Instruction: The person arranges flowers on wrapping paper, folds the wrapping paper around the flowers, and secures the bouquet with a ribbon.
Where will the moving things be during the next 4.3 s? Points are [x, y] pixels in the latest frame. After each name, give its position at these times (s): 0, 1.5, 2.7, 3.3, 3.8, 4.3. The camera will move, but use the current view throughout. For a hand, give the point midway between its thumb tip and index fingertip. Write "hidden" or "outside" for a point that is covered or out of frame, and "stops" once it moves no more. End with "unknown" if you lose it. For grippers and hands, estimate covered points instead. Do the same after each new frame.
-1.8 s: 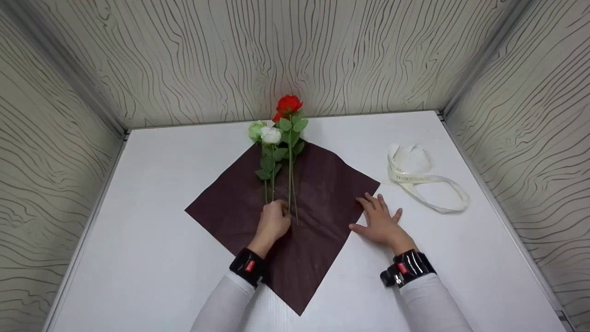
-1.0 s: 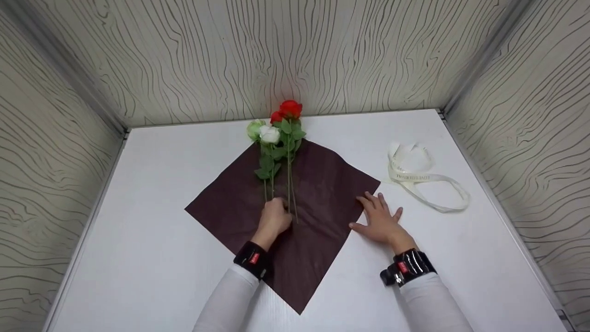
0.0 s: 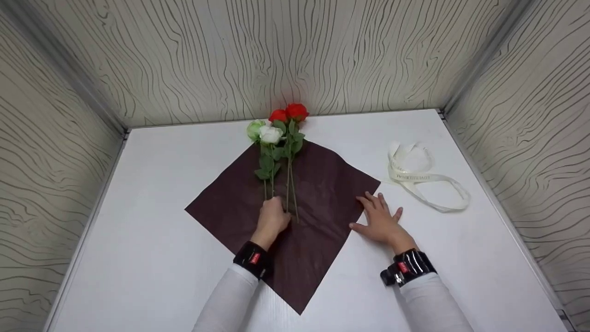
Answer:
left hand: [293, 220] [258, 228] [272, 263] [272, 262] [270, 267] [265, 241]
right hand: [360, 218] [360, 218] [335, 257] [331, 256] stops

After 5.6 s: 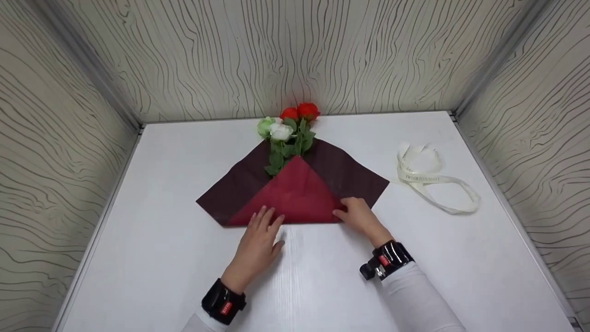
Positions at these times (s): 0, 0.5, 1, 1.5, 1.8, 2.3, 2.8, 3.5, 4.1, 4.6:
right hand: [342, 219] [343, 218] [341, 218] [342, 216] [341, 208] [315, 239] [309, 237] [323, 237] [359, 233] [328, 235]

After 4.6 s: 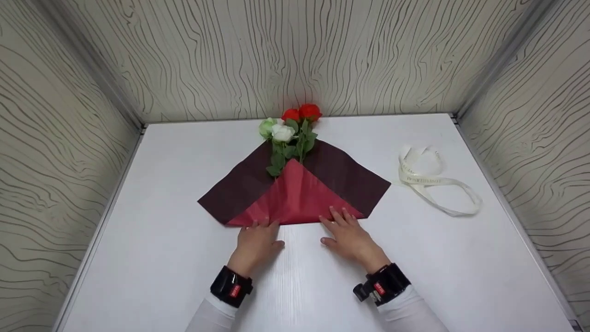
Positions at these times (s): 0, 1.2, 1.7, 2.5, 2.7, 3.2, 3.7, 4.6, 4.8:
left hand: [288, 240] [307, 239] [306, 238] [262, 242] [257, 243] [255, 247] [286, 244] stops

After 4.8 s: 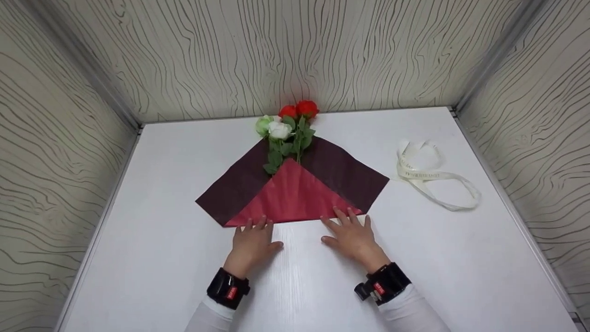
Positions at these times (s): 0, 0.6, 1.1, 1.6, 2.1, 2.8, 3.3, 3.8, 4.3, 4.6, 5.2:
burgundy and red wrapping paper: [292, 187] [292, 188] [292, 188] [292, 188] [294, 188] [300, 185] [303, 184] [313, 183] stops
left hand: [283, 241] [253, 239] [244, 217] [233, 218] [234, 219] [248, 213] [264, 208] [280, 212] [288, 220] [292, 223] [299, 228]
right hand: [329, 236] [344, 235] [318, 235] [317, 236] unknown

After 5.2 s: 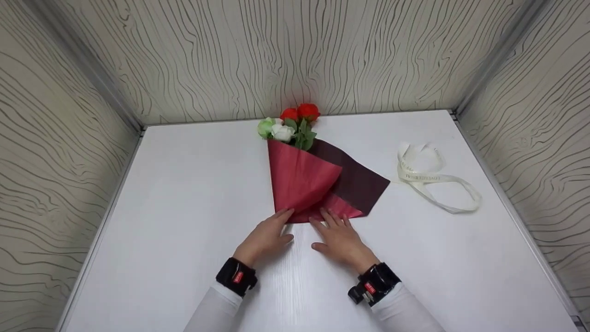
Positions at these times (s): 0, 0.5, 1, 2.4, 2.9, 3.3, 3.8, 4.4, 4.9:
burgundy and red wrapping paper: [318, 184] [319, 183] [318, 183] [321, 204] stops
left hand: [300, 229] [298, 235] [300, 235] [303, 265] [303, 254] [299, 238] [292, 214] [293, 217] [294, 223]

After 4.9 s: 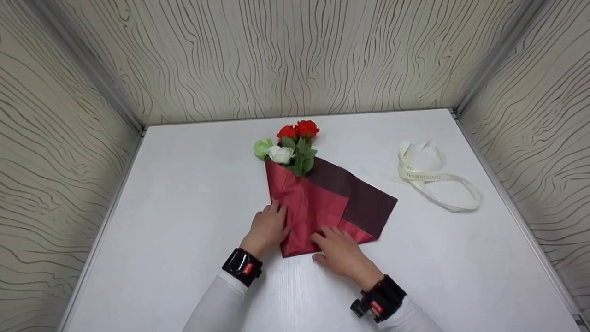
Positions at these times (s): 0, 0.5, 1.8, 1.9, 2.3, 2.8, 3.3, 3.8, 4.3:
left hand: [295, 222] [292, 212] [291, 198] [291, 198] [289, 200] [287, 216] [287, 243] [290, 265] [290, 244]
right hand: [319, 256] [317, 251] [316, 244] stops

